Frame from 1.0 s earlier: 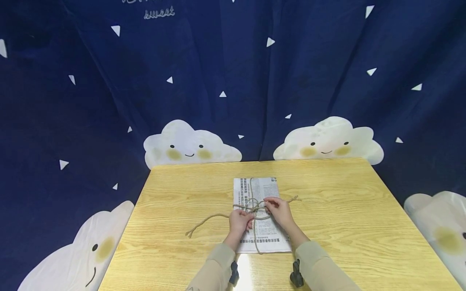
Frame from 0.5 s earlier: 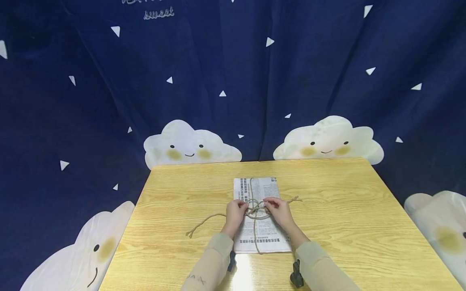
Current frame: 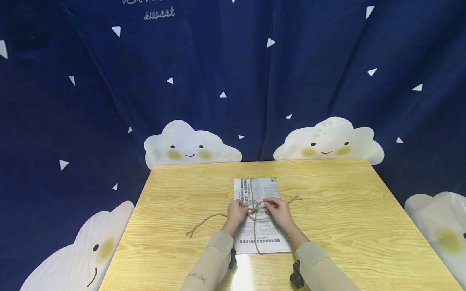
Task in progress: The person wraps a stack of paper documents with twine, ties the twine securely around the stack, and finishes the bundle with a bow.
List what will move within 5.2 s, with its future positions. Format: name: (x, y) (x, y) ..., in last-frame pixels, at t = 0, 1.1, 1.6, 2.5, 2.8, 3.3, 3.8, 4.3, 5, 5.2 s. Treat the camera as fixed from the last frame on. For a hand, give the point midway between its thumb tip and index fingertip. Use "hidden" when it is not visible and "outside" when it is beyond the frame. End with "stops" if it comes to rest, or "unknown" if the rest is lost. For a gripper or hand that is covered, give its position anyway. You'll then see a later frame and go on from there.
brown twine: (255, 209) (255, 209) (256, 208) (256, 212) (256, 214) (258, 215) (265, 211) (265, 210) (257, 209) (257, 208)
left hand: (248, 208) (250, 204) (252, 207) (253, 210) (254, 210) (262, 210) (269, 223) (266, 221) (251, 204) (246, 204)
right hand: (266, 203) (266, 203) (264, 204) (261, 225) (260, 236) (260, 240) (261, 241) (261, 240) (272, 208) (275, 202)

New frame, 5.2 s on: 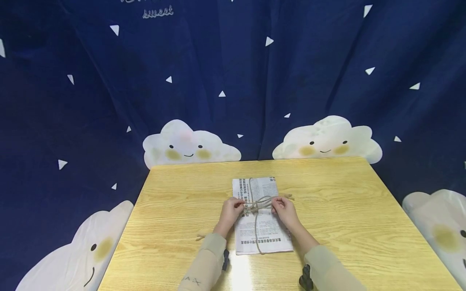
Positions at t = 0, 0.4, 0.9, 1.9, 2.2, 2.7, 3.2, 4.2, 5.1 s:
left hand: (245, 204) (239, 204) (234, 206) (229, 206) (227, 201) (228, 195) (230, 198) (216, 158) unknown
right hand: (274, 201) (279, 194) (287, 192) (291, 192) (288, 187) (283, 180) (280, 185) (306, 148) unknown

